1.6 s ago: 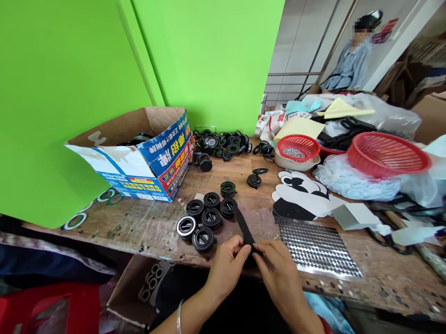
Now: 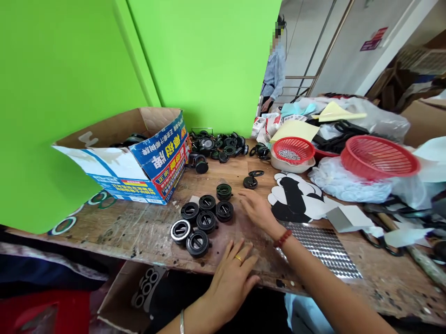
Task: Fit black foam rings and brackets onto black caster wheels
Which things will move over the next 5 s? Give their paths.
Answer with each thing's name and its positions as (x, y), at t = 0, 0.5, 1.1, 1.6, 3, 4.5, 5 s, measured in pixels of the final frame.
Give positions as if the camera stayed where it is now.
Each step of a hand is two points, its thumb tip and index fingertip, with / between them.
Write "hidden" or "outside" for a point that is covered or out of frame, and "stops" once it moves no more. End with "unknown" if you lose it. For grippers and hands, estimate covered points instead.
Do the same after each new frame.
black caster wheel with ring bracket: (251, 181) (251, 181) (247, 203) (240, 266) (235, 264) (244, 270) (242, 268)
left hand: (254, 278)/(260, 258) (210, 231)/(213, 214) (216, 230)/(214, 209) (234, 240)/(235, 260) (227, 228)/(235, 256) (240, 235)/(245, 267) (240, 237)/(245, 253)
right hand: (242, 200)/(234, 195) (224, 193)/(219, 190) (262, 195)/(254, 195) (288, 242)/(286, 246) (253, 282)/(239, 277) (261, 258)/(259, 266) (268, 266)/(257, 266)

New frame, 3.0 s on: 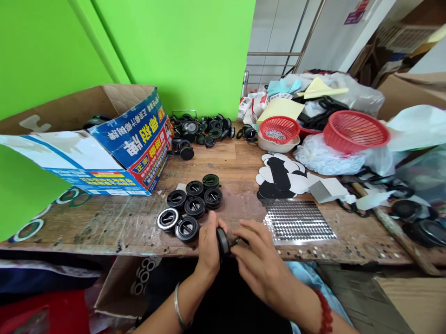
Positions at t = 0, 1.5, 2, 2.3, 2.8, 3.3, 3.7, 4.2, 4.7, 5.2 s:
black caster wheel with ring bracket: (225, 243) (234, 247) (232, 246) (241, 244) (229, 238) (232, 245) (231, 246) (229, 246) (233, 280) (214, 236)
left hand: (215, 210)/(225, 236) (228, 215)/(235, 245) (229, 218)/(234, 232) (248, 251)/(242, 244) (223, 210)/(233, 225) (230, 215)/(237, 231) (231, 217)/(238, 236) (231, 217)/(237, 239) unknown
right hand: (242, 258)/(229, 255) (250, 235)/(248, 242) (257, 241)/(247, 242) (270, 216)/(270, 222) (271, 211)/(267, 216) (245, 229)/(244, 235) (243, 240)/(233, 239) (262, 223)/(249, 241) (240, 242)/(233, 261) (211, 211)/(210, 227)

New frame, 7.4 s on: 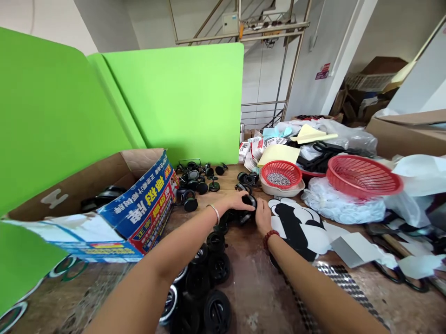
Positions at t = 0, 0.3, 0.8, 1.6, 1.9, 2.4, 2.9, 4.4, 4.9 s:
black caster wheel with ring bracket: hidden hidden (221, 225) (221, 225) (221, 225) (219, 226) (252, 244) (274, 330) (274, 321)
bunch of black wheels and brackets: (238, 212) (242, 217) (271, 227) stops
shiny sheet of small black stickers: (343, 295) (343, 295) (343, 295) (359, 318) (356, 323) outside stops
left hand: (252, 211)/(250, 198) (249, 212)/(247, 194) (202, 251)/(205, 234) outside/(293, 332) outside/(299, 330) outside/(246, 295) (240, 312)/(244, 293) (262, 296)/(274, 320) (263, 281)/(271, 305)
right hand: (259, 199)/(254, 200) (263, 213)/(263, 209) (209, 263)/(218, 239) (356, 324)/(340, 295) (363, 310)/(352, 292) (224, 229)/(215, 216) (260, 238)/(248, 231) (332, 290)/(332, 297) (325, 283)/(319, 286)

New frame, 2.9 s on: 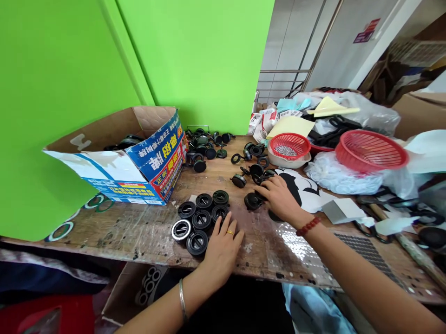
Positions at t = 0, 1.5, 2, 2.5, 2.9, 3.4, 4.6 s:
black caster wheel with ring bracket: (254, 199) (264, 249) (265, 246) (268, 244) (264, 245) stops
left hand: (239, 241)/(243, 231) (260, 225)/(266, 243) (262, 218)/(264, 236) (267, 218)/(270, 238) (262, 218)/(266, 237) (261, 219)/(261, 238) (264, 221)/(264, 239)
right hand: (262, 194)/(252, 188) (315, 234)/(313, 238) (310, 231)/(304, 232) (285, 254)/(284, 258) (282, 266)/(270, 258) (311, 227)/(309, 231) (281, 245)/(277, 245)

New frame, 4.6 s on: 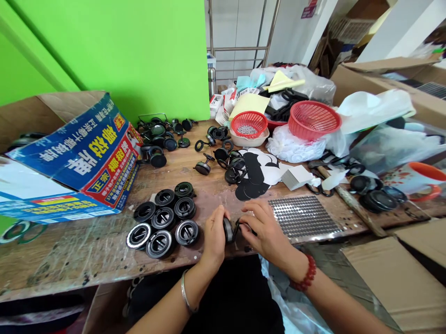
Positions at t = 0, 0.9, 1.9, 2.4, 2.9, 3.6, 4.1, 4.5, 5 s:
black caster wheel with ring bracket: (230, 230) (234, 233) (231, 235) (233, 233) (230, 229) (230, 226) (226, 226) (229, 231) (224, 257)
left hand: (225, 204)/(228, 222) (232, 210)/(234, 219) (229, 213)/(234, 224) (229, 213)/(234, 222) (221, 209)/(231, 216) (221, 205)/(228, 212) (215, 205)/(224, 213) (220, 209)/(229, 217) (220, 216)/(235, 223)
right hand: (244, 223)/(240, 224) (273, 200)/(272, 206) (242, 223)/(238, 230) (254, 225)/(244, 222) (269, 198)/(269, 200) (246, 226)/(244, 231) (239, 238)/(232, 229) (260, 200)/(248, 208) (227, 219)/(221, 227)

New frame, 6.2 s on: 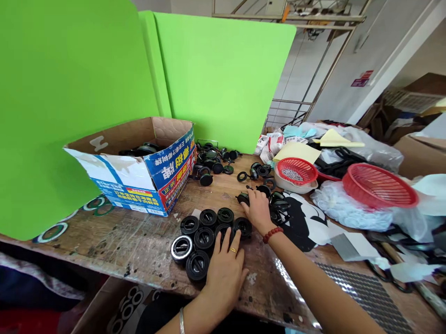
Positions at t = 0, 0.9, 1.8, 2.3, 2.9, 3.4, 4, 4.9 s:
black caster wheel with ring bracket: (244, 199) (260, 269) (269, 291) (269, 294) (267, 298) (268, 291) (267, 283) (262, 283)
left hand: (250, 269)/(245, 251) (270, 273)/(260, 257) (276, 260)/(273, 278) (279, 265)/(273, 282) (277, 265)/(276, 283) (276, 260)/(273, 276) (271, 255)/(267, 268) (270, 253)/(265, 269)
right hand: (245, 202)/(244, 196) (322, 273)/(317, 276) (299, 284)/(299, 291) (285, 282)/(284, 289) (292, 302)/(277, 286) (320, 271)/(317, 276) (308, 291)/(307, 297) (293, 309)/(277, 291)

